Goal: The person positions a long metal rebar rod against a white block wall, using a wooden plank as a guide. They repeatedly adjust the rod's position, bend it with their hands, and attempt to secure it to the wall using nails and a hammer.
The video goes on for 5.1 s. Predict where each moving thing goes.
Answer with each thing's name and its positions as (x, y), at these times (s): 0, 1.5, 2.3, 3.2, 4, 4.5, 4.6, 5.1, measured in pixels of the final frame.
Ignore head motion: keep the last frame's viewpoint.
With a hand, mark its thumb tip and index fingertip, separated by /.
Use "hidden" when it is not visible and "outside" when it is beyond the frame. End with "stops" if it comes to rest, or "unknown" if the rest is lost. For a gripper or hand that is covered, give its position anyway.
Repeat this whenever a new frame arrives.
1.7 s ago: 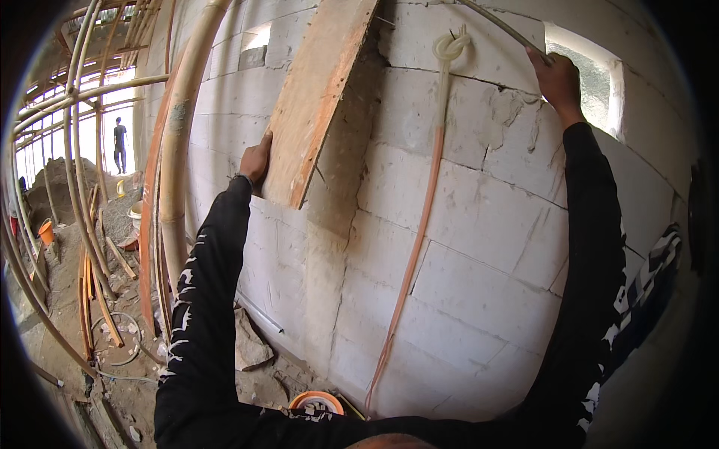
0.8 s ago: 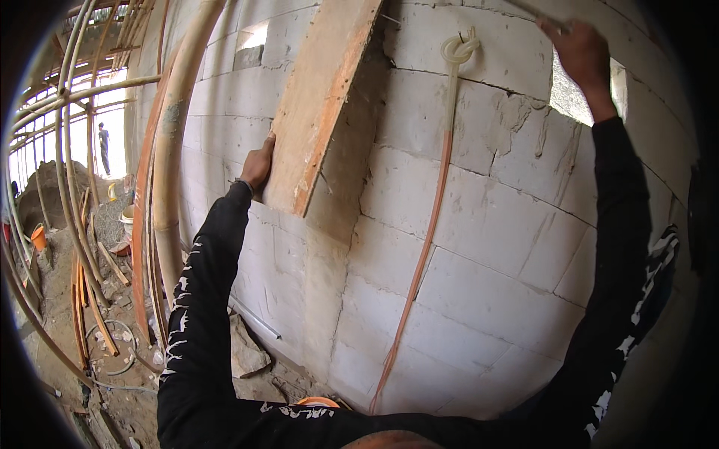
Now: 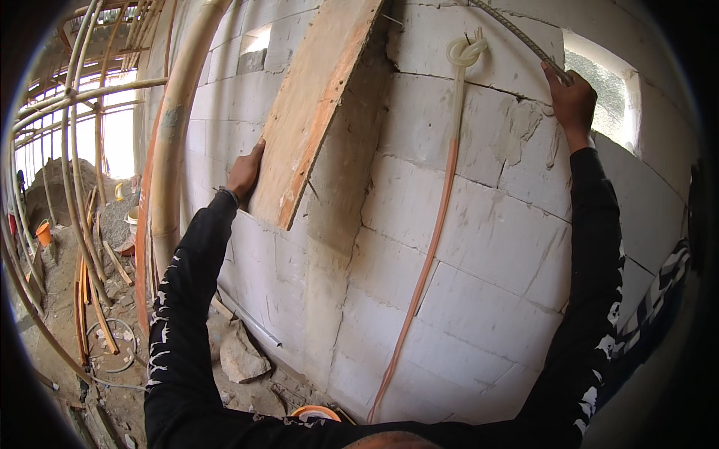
ribbed steel rebar pry bar: (515, 31) outside outside outside outside outside (502, 2) (528, 22)
plywood plank with nails: (315, 99) (337, 81) (333, 98) (329, 85) (318, 83) (325, 90) (323, 92) (326, 87)
left hand: (260, 142)/(264, 164) (277, 144)/(280, 170) (280, 144)/(287, 167) (274, 145)/(281, 167) (261, 143)/(264, 167) (270, 141)/(280, 163) (269, 144)/(277, 166) (267, 141)/(270, 164)
right hand: (543, 65)/(562, 84) (569, 30)/(589, 57) (594, 28)/(606, 38) (578, 39)/(592, 59) (500, 5)/(532, 27) unknown

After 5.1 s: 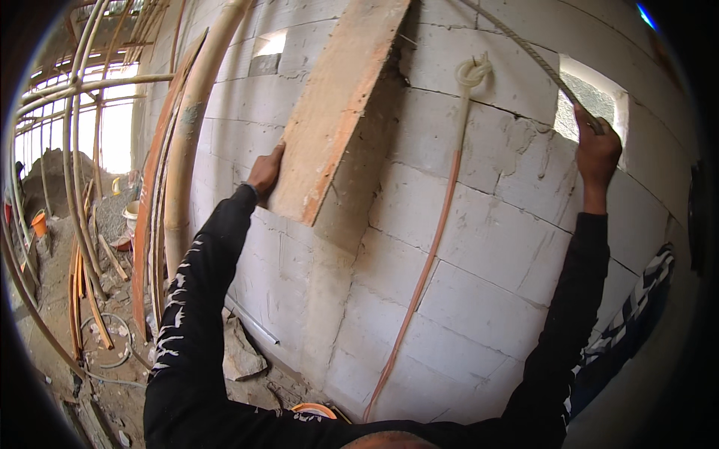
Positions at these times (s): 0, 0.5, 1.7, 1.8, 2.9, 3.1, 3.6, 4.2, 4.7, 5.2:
ribbed steel rebar pry bar: (528, 51) (503, 56) (497, 48) (505, 59) (401, 185) (377, 178) (366, 108) (358, 74) (367, 76) (368, 79)
plywood plank with nails: (340, 95) (334, 95) (345, 107) (349, 100) (344, 64) (342, 65) (331, 91) (333, 82) (320, 74) (325, 76)
left hand: (283, 143)/(283, 165) (277, 139)/(273, 162) (311, 155)/(285, 153) (365, 162)/(326, 124) (307, 131)/(315, 99) (304, 128)/(312, 109) (313, 134)/(319, 118) (310, 133)/(316, 104) (305, 124)/(293, 107) (308, 133)/(298, 108)
right hand: (577, 103)/(587, 130) (553, 122)/(560, 147) (530, 88)/(545, 106) (530, 92)/(545, 109) (407, 281)/(405, 301) (374, 252)/(376, 267) (349, 153)/(348, 171) (330, 115)/(335, 131) (346, 123)/(352, 137) (359, 126)/(364, 137)

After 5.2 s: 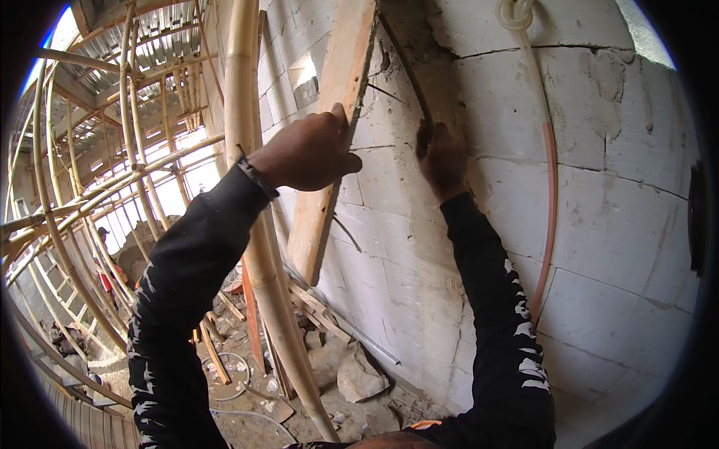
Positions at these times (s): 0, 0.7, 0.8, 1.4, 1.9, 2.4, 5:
ribbed steel rebar pry bar: (407, 67) (417, 53) (410, 54) (385, 56) (401, 58) (391, 40) (502, 248)
plywood plank with nails: (343, 88) (332, 74) (328, 77) (331, 79) (324, 88) (327, 71) (386, 100)
left hand: (353, 162)/(332, 135) (334, 158)/(321, 132) (330, 158)/(318, 132) (343, 160)/(323, 135) (329, 158)/(315, 138) (331, 156)/(312, 132) (450, 349)/(458, 338)
right hand: (420, 126)/(432, 137) (417, 129)/(426, 146) (413, 128)/(422, 146) (389, 108)/(401, 125) (409, 113)/(421, 128) (389, 101)/(400, 112) (426, 406)/(430, 404)

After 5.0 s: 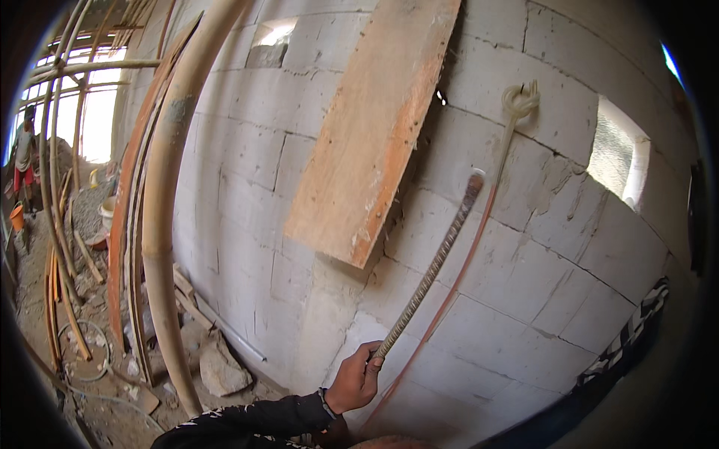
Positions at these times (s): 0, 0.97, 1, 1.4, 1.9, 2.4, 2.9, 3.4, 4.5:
ribbed steel rebar pry bar: (433, 273) (309, 58) (314, 53) (316, 22) (323, 16) (329, 10) (304, 38) (333, 55) (325, 96)
thick bamboo pole: (175, 116) (175, 116) (175, 116) (175, 116) (175, 116) (175, 116) (175, 116) (175, 116) (160, 116)
left hand: (379, 356)/(382, 346) (283, 113)/(285, 124) (285, 101)/(287, 115) (295, 39)/(288, 49) (271, 25)/(272, 26) (298, 37)/(292, 47) (287, 85)/(290, 113) (309, 114)/(313, 142) (177, 122)/(156, 98)
right hand: (333, 411)/(336, 409) (311, 380)/(328, 369) (319, 387)/(336, 378) (354, 404)/(368, 402) (338, 382)/(351, 382) (334, 316)/(342, 318) (258, 184)/(282, 172) (258, 210)/(276, 190) (277, 288)/(292, 283)

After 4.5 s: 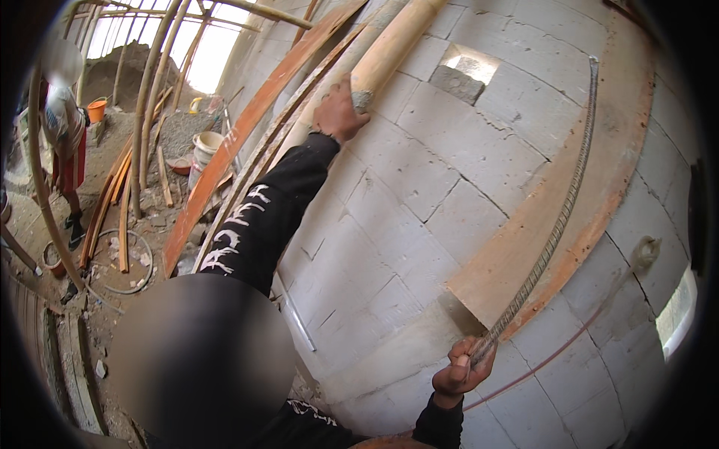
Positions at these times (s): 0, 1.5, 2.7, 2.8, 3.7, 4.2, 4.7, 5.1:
ribbed steel rebar pry bar: (565, 213) (523, 190) (468, 191) (463, 190) (374, 228) (387, 221) (497, 149) (501, 95)
thick bamboo pole: (355, 101) (294, 90) (263, 104) (261, 105) (315, 76) stops
left hand: (365, 114)/(346, 74) (303, 101)/(284, 82) (265, 129)/(252, 108) (261, 135)/(248, 114) unknown
right hand: (462, 355)/(466, 349) (418, 293)/(411, 306) (404, 279)/(403, 286) (402, 278)/(402, 284) (342, 299)/(336, 294) (279, 332)/(291, 329) (418, 243)/(405, 249) (482, 136)/(469, 143)

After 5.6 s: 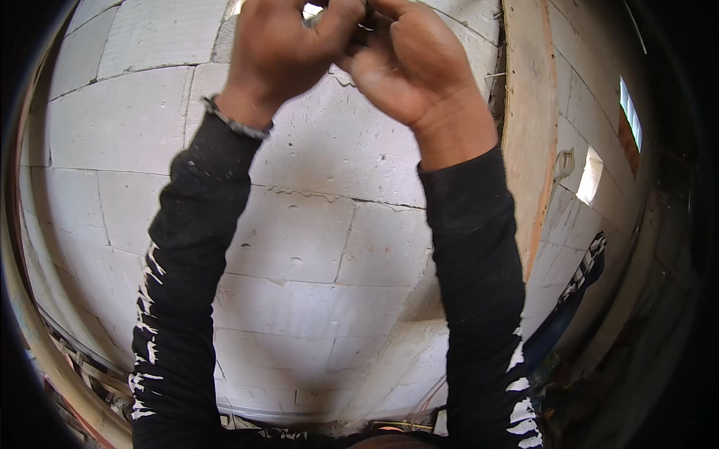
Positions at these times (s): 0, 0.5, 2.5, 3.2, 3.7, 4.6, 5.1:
ribbed steel rebar pry bar: (362, 20) outside hidden outside outside hidden hidden
plywood plank with nails: (528, 135) (528, 135) (507, 181) (505, 184) (508, 181) (508, 200) (558, 240)
left hand: outside outside/(261, 5) unknown
right hand: outside/(356, 2) (517, 189)/(519, 188) (513, 308)/(502, 298) (511, 306)/(499, 297) (507, 303)/(496, 293) (520, 310)/(514, 298) (576, 340)/(566, 321)

